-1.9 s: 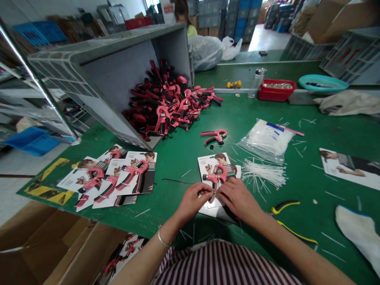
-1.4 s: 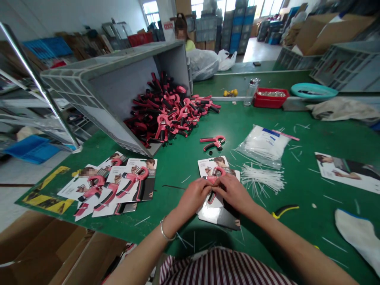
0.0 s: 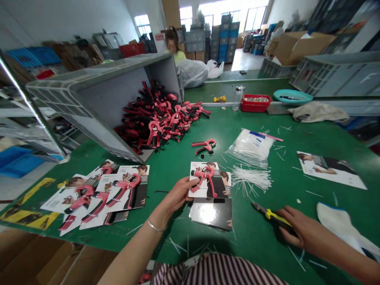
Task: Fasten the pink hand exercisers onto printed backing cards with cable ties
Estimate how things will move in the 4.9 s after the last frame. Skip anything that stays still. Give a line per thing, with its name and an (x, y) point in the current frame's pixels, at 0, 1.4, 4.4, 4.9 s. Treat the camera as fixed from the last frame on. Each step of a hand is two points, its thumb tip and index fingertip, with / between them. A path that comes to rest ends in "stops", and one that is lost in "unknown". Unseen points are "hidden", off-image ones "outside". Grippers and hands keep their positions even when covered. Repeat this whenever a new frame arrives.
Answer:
backing card with pink hand exerciser attached: (208, 181) (191, 168) (88, 193) (88, 193)
yellow and black cutting pliers: (273, 218) (219, 204) (251, 190) (251, 190)
left hand: (199, 179)/(201, 181) (186, 179)/(184, 177) unknown
right hand: (281, 227)/(273, 215) (222, 210)/(215, 194) unknown

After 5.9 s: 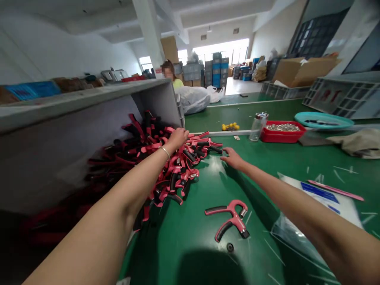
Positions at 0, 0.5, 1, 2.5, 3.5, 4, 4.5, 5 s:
bunch of pink hand exercisers: (197, 146) (197, 148) (205, 162) (220, 224) stops
left hand: (188, 132)/(189, 138) (197, 141)/(188, 141) unknown
right hand: (221, 157)/(221, 150) (213, 153)/(211, 147) (226, 175)/(220, 167) outside unknown

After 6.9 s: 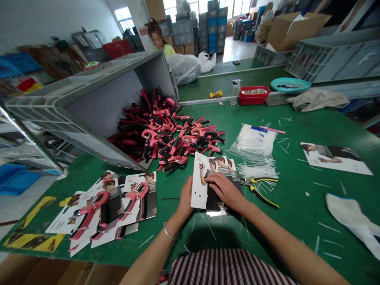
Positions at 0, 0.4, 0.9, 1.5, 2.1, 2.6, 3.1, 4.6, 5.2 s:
printed backing card: (207, 182) (206, 183) (214, 183) (217, 190) (221, 195) (220, 190) (222, 187) (227, 197) (222, 201)
white cable tie: hidden hidden (247, 164) (264, 144) (231, 168) (240, 153) (228, 173) (223, 176) (213, 177)
left hand: (202, 186)/(202, 180) (203, 185)/(199, 174) (211, 183)/(207, 174) (200, 178)/(200, 173) (203, 180)/(204, 180) (203, 179)/(203, 173) (204, 178)/(205, 172) (204, 196)/(212, 195) (205, 191)/(209, 189)
right hand: (212, 184)/(205, 182) (211, 182)/(209, 185) (247, 161)/(249, 164) (259, 143)/(259, 141) (231, 164)/(231, 165) (235, 154)/(234, 154) (226, 169)/(222, 168) (210, 174)/(211, 175) (211, 180)/(209, 181)

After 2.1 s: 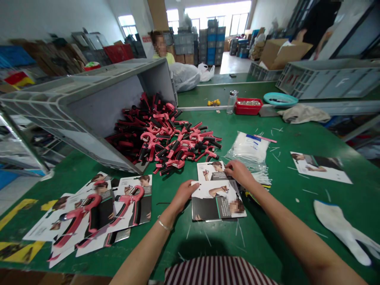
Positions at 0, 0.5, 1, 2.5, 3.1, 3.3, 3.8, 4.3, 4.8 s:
printed backing card: (217, 199) (218, 195) (219, 191) (224, 202) (219, 205) (219, 206) (217, 207) (210, 189) (217, 190)
white cable tie: (227, 173) (237, 159) (225, 178) (220, 181) (211, 182) (210, 183) (208, 190) hidden hidden
left hand: (200, 185)/(200, 185) (201, 183)/(201, 178) (202, 182)/(202, 176) (201, 200)/(209, 199) (202, 195)/(206, 193) (203, 196)/(207, 195) (201, 195)/(197, 184) (194, 186)/(194, 187) (200, 193)/(197, 194)
right hand: (227, 169)/(227, 170) (232, 160)/(231, 159) (224, 174)/(219, 172) (208, 178)/(208, 179) (208, 184)/(206, 186) (208, 185)/(207, 186) (204, 194)/(204, 190) (217, 157)/(213, 158) (208, 146)/(211, 149)

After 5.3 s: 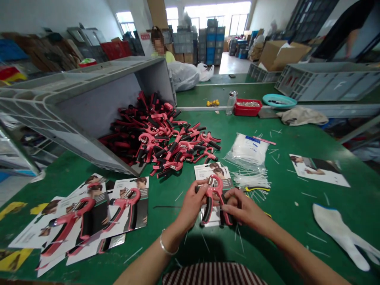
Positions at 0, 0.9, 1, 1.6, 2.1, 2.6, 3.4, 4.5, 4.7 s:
left hand: (207, 182)/(208, 181) (215, 185)/(217, 184) (216, 186)/(217, 186) (217, 187)/(217, 187) (217, 189)/(218, 189) (215, 188)/(216, 188) (224, 210)/(225, 211) (212, 217)/(211, 210) (211, 219)/(212, 210)
right hand: (222, 201)/(225, 197) (219, 198)/(217, 198) (218, 194)/(218, 196) (219, 195)/(218, 199) (218, 194)/(218, 198) (217, 195)/(218, 199) (221, 190)/(216, 180) (215, 208)/(212, 206) (214, 216)/(211, 217)

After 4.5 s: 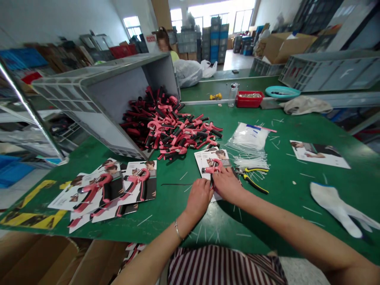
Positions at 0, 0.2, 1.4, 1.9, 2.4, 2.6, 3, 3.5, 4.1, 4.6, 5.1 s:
left hand: (213, 189)/(213, 184) (212, 189)/(213, 184) (211, 179)/(214, 176) (211, 180)/(212, 178) (212, 180)/(212, 179) (210, 179)/(211, 178) (212, 180)/(212, 182) (207, 181)/(209, 174) (208, 179)/(212, 172) (206, 178)/(208, 171) (213, 171)/(206, 172)
right hand: (215, 181)/(213, 181) (214, 184)/(212, 186) (216, 178)/(216, 180) (217, 179)/(216, 181) (215, 178)/(214, 180) (215, 178)/(211, 177) (215, 179)/(212, 180) (231, 172)/(228, 172) (208, 175)/(208, 176) (212, 184)/(209, 186) (254, 184)/(256, 167)

